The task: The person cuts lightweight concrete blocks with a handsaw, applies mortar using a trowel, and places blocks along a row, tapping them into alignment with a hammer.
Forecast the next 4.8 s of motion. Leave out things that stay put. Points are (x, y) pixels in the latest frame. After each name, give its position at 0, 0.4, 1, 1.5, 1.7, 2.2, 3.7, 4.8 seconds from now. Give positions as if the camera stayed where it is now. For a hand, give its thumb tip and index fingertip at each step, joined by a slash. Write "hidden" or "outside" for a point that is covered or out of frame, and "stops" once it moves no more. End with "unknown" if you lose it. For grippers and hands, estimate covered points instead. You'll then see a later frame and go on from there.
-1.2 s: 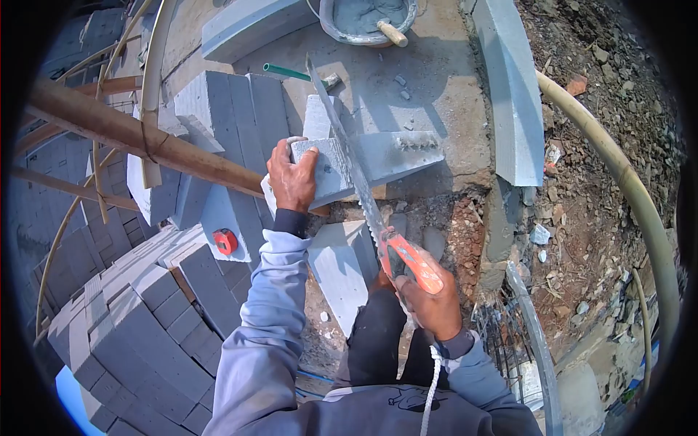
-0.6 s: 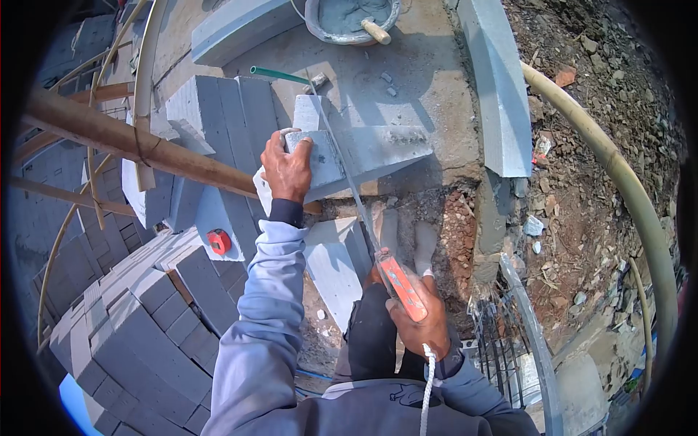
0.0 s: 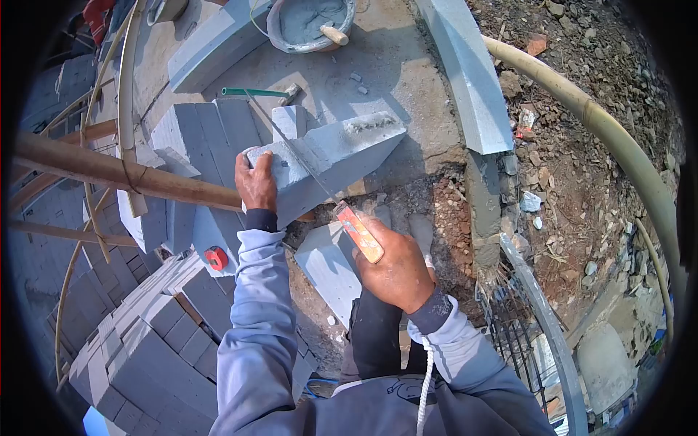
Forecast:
handsaw with orange handle: (320, 182) (324, 188) (338, 198) (326, 168) (344, 193) (342, 169) (413, 114) (382, 65)
large grey lightweight concrete block: (330, 156) (326, 160) (326, 156) (331, 153) (330, 152) (333, 153) (318, 151) (306, 127)
left hand: (265, 153)/(262, 152) (268, 155)/(263, 153) (277, 150)/(268, 144) (283, 150)/(272, 146) (285, 148)/(273, 145) (295, 144)/(277, 142) (280, 154)/(269, 148) (269, 143)/(261, 136)
right hand: (362, 255)/(359, 218) (369, 265)/(364, 230) (375, 270)/(370, 228) (364, 247)/(359, 204) (378, 280)/(377, 239) (377, 251)/(373, 211) (421, 159)/(429, 142) (383, 106)/(394, 86)

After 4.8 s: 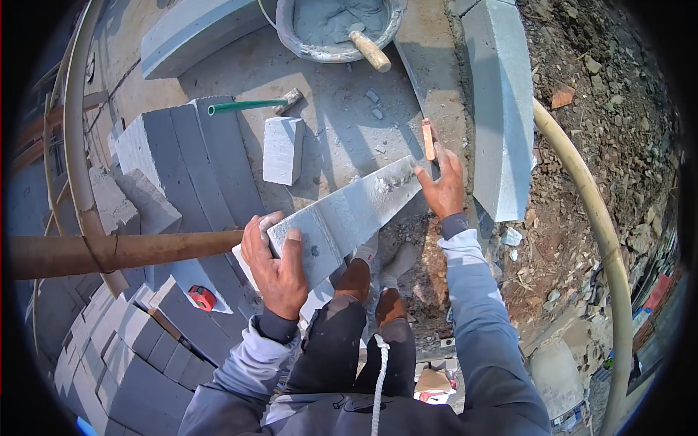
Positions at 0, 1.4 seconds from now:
large grey lightweight concrete block: (344, 220) (418, 266)
left hand: (294, 237)/(279, 221) (374, 219)/(382, 224)
right hand: (420, 173)/(437, 150) (466, 331)/(469, 316)

